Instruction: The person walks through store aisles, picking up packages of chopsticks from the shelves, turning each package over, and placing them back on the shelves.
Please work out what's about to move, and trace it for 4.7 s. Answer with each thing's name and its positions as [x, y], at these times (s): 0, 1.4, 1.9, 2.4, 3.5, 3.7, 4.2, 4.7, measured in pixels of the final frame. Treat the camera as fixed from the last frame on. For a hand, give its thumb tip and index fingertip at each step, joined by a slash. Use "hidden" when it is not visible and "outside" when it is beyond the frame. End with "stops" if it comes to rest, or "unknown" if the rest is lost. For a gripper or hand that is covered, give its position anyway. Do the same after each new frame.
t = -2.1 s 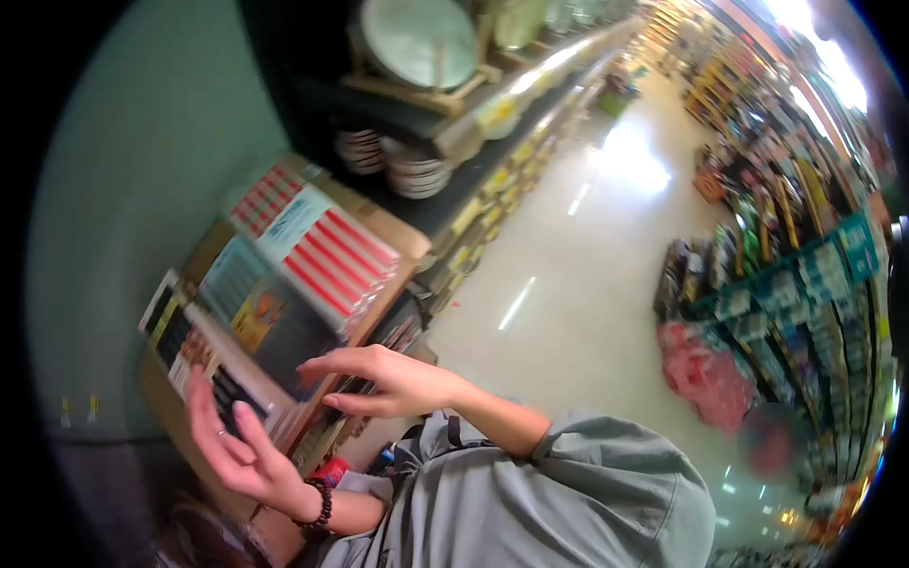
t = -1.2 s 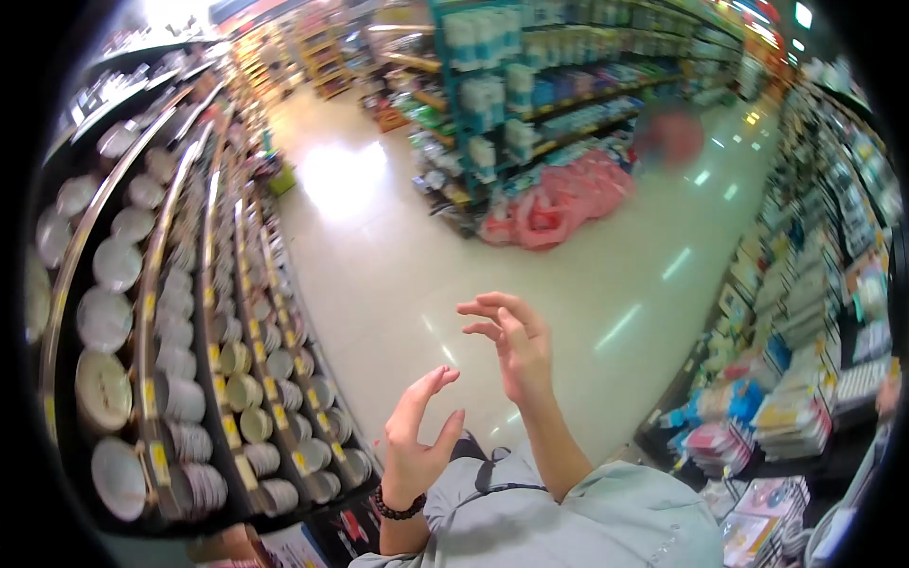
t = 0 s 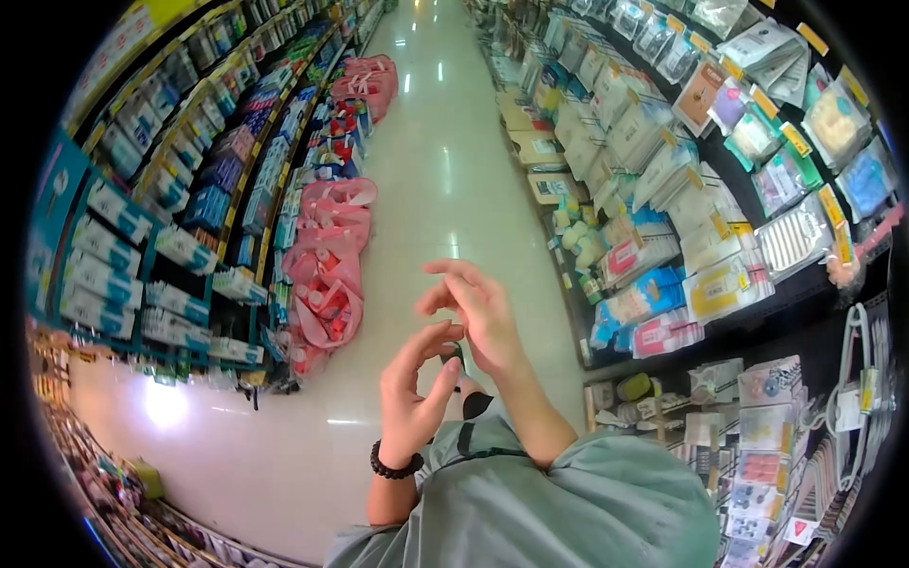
left hand: [454, 362]/[450, 325] [404, 20]/[406, 17] [421, 10]/[424, 8] outside outside outside outside outside
right hand: [451, 279]/[426, 272] [420, 7]/[413, 7] outside outside outside outside outside outside

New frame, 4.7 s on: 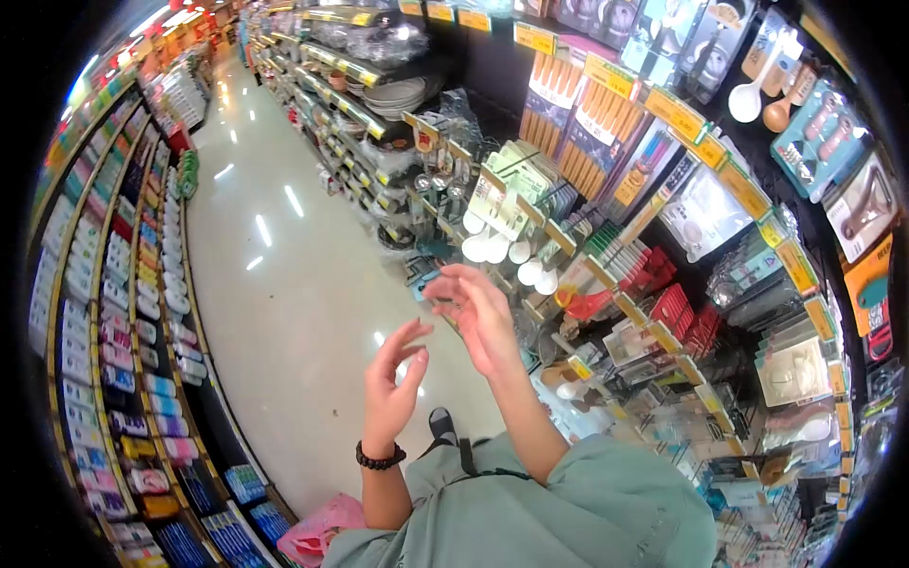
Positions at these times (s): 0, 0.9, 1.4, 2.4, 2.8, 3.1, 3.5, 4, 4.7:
bamboo chopsticks pack with pink border: [550, 102] [550, 102] [540, 111] [482, 375] outside outside outside outside outside
left hand: [422, 356]/[417, 321] [487, 165]/[495, 153] [489, 132]/[503, 124] [394, 325]/[441, 307] [401, 529]/[447, 549] outside outside outside outside
right hand: [463, 280]/[442, 272] [541, 151]/[541, 147] [489, 157]/[505, 156] [419, 377]/[462, 375] outside/[456, 558] outside outside outside outside

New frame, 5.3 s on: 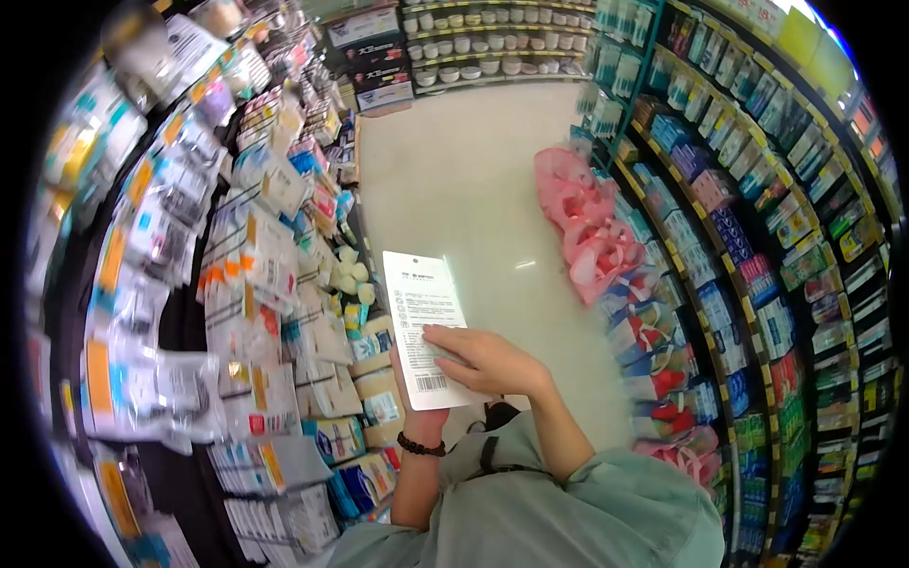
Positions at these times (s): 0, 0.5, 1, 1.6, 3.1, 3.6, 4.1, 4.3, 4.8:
bamboo chopsticks pack with pink border: [432, 329] [431, 174] [414, 116] [372, 60] [349, 7] [343, 7] stops
left hand: [393, 344]/[423, 320] [406, 174]/[428, 170] [391, 121]/[411, 113] [356, 70]/[371, 61] [353, 7]/[347, 11] [349, 9]/[340, 7] [341, 9]/[337, 8] stops
right hand: [443, 364]/[429, 335] [434, 156]/[429, 153] [413, 98]/[410, 98] [372, 52]/[367, 44] [358, 11]/[358, 8] [351, 8]/[349, 9] [344, 9]/[340, 12] [343, 16]/[337, 19] [344, 16]/[340, 19]

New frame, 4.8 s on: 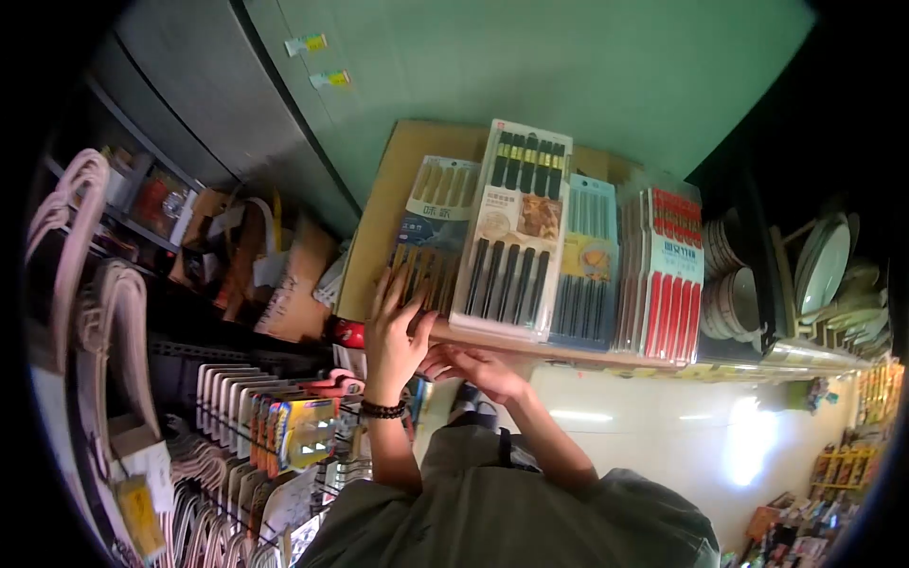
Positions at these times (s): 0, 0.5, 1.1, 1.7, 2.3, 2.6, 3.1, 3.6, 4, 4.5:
left hand: [431, 313]/[426, 287] [417, 308]/[413, 290] [648, 552]/[667, 536] outside unknown
right hand: [450, 351]/[428, 356] [471, 361]/[449, 359] outside/[678, 558] outside unknown

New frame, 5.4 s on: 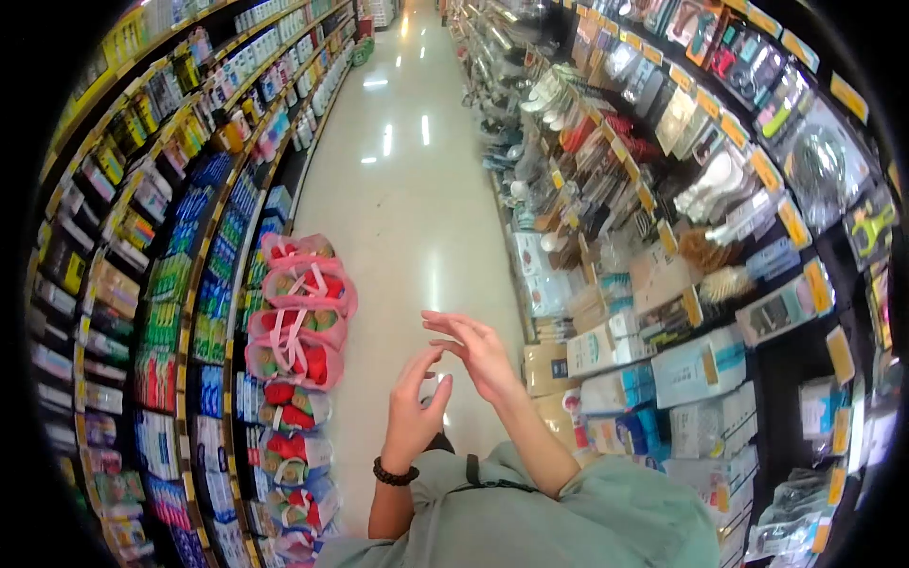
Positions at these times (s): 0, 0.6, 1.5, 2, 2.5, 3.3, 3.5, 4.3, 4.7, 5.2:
bamboo chopsticks pack with pink border: hidden [586, 45] [586, 45] [586, 45] [586, 45] [587, 45] [589, 46] [556, 44] [517, 49] [448, 53]
left hand: [448, 379]/[440, 351] [467, 194]/[472, 177] [501, 87]/[505, 82] [501, 49]/[505, 46] [524, 52]/[529, 50] [560, 44]/[566, 39] [563, 41]/[568, 37] [537, 41]/[544, 42] [517, 46]/[531, 43] [447, 56]/[467, 45]
right hand: [454, 321]/[435, 312] [477, 165]/[466, 163] [505, 74]/[498, 74] [517, 51]/[512, 49] [558, 51]/[559, 55] [568, 53]/[570, 54] [566, 52]/[568, 53] [533, 50]/[543, 53] [511, 58]/[519, 61] [450, 58]/[456, 65]

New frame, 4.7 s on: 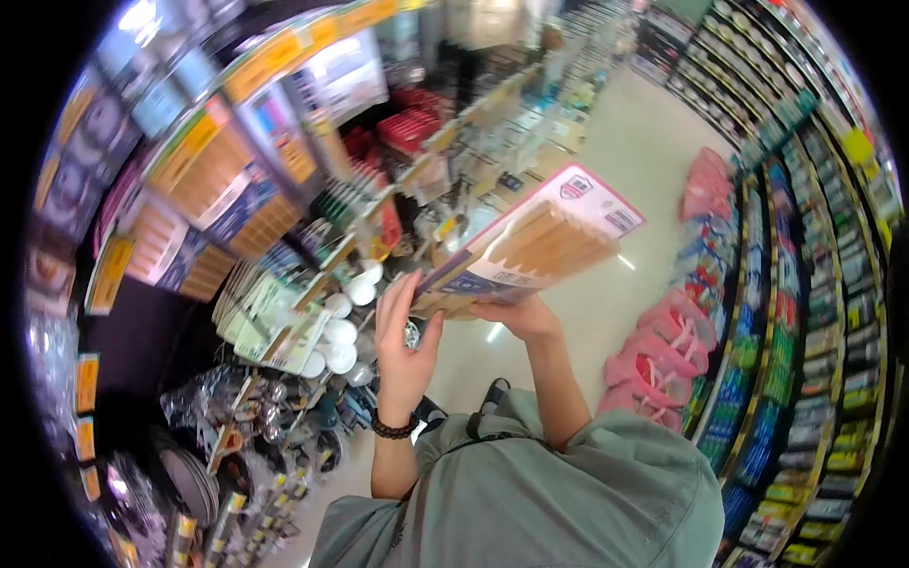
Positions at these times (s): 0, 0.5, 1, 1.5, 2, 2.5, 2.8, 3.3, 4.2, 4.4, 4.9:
bamboo chopsticks pack with pink border: [523, 248] [718, 260] [756, 220] [748, 151] [745, 127] [729, 104] [726, 90] [719, 67] [698, 44] [696, 42] [690, 28]
left hand: [437, 317]/[417, 273] [677, 312]/[685, 256] [732, 267]/[732, 223] [740, 176]/[729, 151] [743, 137]/[733, 126] [724, 105]/[723, 110] [717, 88]/[722, 96] [710, 66]/[714, 73] [694, 41]/[696, 46] [691, 40]/[693, 45] [685, 27]/[687, 31]
right hand: [471, 311]/[470, 283] [683, 291]/[675, 272] [745, 246]/[726, 235] [742, 179]/[736, 168] [747, 143]/[740, 136] [742, 117]/[739, 108] [733, 104]/[730, 95] [724, 76]/[722, 70] [707, 50]/[703, 45] [703, 47]/[699, 44] [695, 33]/[692, 29]

